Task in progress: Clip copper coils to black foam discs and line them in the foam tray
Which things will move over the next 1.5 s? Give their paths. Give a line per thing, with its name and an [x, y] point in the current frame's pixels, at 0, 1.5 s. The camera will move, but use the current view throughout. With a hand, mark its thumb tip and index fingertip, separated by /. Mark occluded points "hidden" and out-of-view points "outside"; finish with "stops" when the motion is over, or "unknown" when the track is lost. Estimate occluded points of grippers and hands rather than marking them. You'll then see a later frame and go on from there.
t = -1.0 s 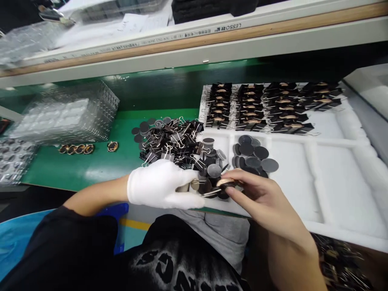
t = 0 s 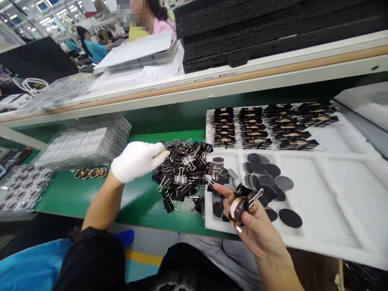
copper coil ring: [236, 209] [225, 183]
black foam disc: [241, 211] [227, 187]
black binder clip: [247, 196] [240, 181]
black binder clip: [168, 150] [214, 188]
left hand: [169, 154]/[160, 160] [203, 195]/[186, 198]
right hand: [237, 209]/[225, 195] [224, 182]/[225, 177]

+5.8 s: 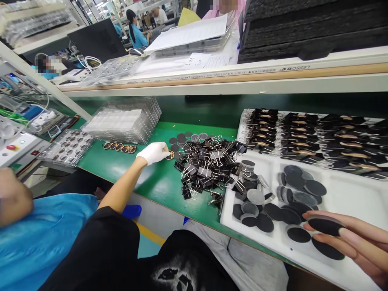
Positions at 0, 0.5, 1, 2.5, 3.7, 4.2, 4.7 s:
copper coil ring: [170, 155] [173, 149] [238, 172] [281, 191] [290, 190] [290, 198] [368, 218]
black foam disc: hidden [279, 205] [259, 181] [283, 194] [294, 191] [293, 200] [376, 224]
black binder clip: hidden hidden hidden [228, 140] [259, 188] [270, 194] outside
left hand: [169, 153]/[167, 154] [170, 147]/[168, 148] [232, 161]/[235, 157] [224, 140]/[211, 146] [242, 193]/[221, 183] [249, 187]/[230, 181] [258, 141]/[248, 145]

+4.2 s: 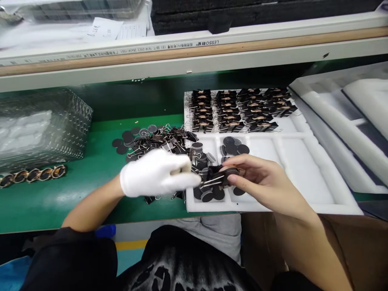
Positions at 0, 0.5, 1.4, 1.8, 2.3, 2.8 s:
copper coil ring: [227, 173] [271, 170] [205, 177] [220, 158] [218, 160] [224, 171]
black foam disc: [229, 175] [275, 173] [207, 181] [221, 161] [221, 162] hidden
black binder clip: [213, 175] [284, 160] [215, 173] [235, 155] [232, 155] [240, 172]
black binder clip: hidden hidden [194, 169] [200, 163] [206, 168] [204, 166]
left hand: [197, 175]/[182, 173] [198, 126]/[191, 131] [190, 184]/[168, 180] [189, 174]/[174, 176] [199, 177]/[176, 180] [199, 160]/[197, 184]
right hand: [225, 173]/[222, 164] [272, 173]/[260, 153] [200, 185]/[202, 168] [222, 156]/[222, 153] [219, 158]/[221, 154] [216, 177]/[226, 168]

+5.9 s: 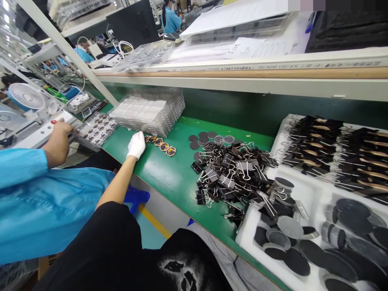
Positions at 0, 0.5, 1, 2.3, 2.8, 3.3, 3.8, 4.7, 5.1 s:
copper coil ring: [171, 151] [191, 165] [213, 149] [335, 222] [359, 225] [318, 220] [348, 226] [370, 230] [367, 232]
black foam disc: hidden hidden [377, 283] [309, 225] [310, 225] [289, 228] [321, 231] [345, 230] [344, 235]
black binder clip: hidden hidden hidden hidden [282, 160] [263, 208] [301, 205] [305, 218] [303, 221]
copper coil ring: [148, 139] [162, 149] hidden [166, 146] stops
left hand: [146, 136]/[143, 133] [188, 174]/[191, 158] [199, 152]/[196, 141] [267, 183]/[266, 168] [282, 162]/[268, 162] [282, 207]/[264, 197] [286, 208]/[267, 189] [284, 222]/[250, 199] [282, 217]/[249, 199]

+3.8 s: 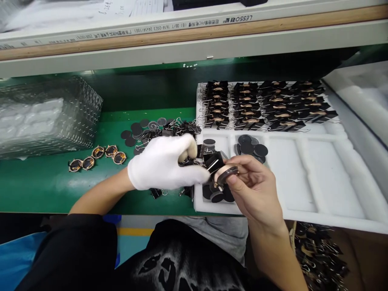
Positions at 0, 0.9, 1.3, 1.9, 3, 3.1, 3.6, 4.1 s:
copper coil ring: [225, 173] [235, 163] [235, 167] [239, 167] [227, 173] [227, 173] [244, 165] [241, 169]
black foam disc: [227, 175] [238, 166] [239, 169] [244, 171] [225, 179] [226, 178] [243, 169] [239, 172]
black binder clip: [213, 162] [218, 171] [219, 173] [237, 186] hidden hidden [260, 170] [255, 173]
black binder clip: hidden hidden hidden [182, 129] [208, 166] [208, 165] [216, 172] [217, 174]
left hand: [206, 171]/[191, 161] [209, 182]/[182, 178] [207, 178]/[184, 176] [180, 126]/[171, 131] [211, 181]/[179, 176] [210, 177]/[179, 174] [209, 181]/[184, 179] [215, 186]/[191, 186]
right hand: [222, 175]/[225, 165] [235, 163]/[239, 157] [239, 166]/[242, 160] [243, 167]/[231, 165] [218, 177]/[211, 175] [219, 177]/[212, 174] [233, 172]/[231, 168] [231, 177]/[223, 172]

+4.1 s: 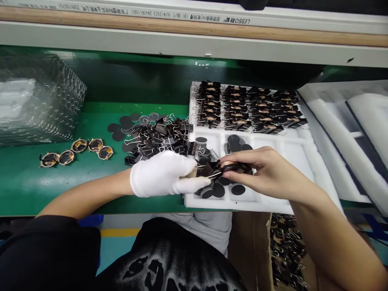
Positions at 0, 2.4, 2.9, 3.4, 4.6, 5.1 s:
copper coil ring: [105, 152] [105, 152] [105, 152] [107, 154] [199, 185] [209, 179]
black foam disc: hidden hidden hidden hidden [202, 186] [212, 181]
left hand: [208, 182]/[184, 183] [162, 147]/[173, 132] [77, 155]/[69, 145] [111, 162]/[105, 150] [198, 186]/[183, 164] [169, 146]/[162, 144]
right hand: [223, 173]/[216, 169] [318, 136]/[317, 119] unknown

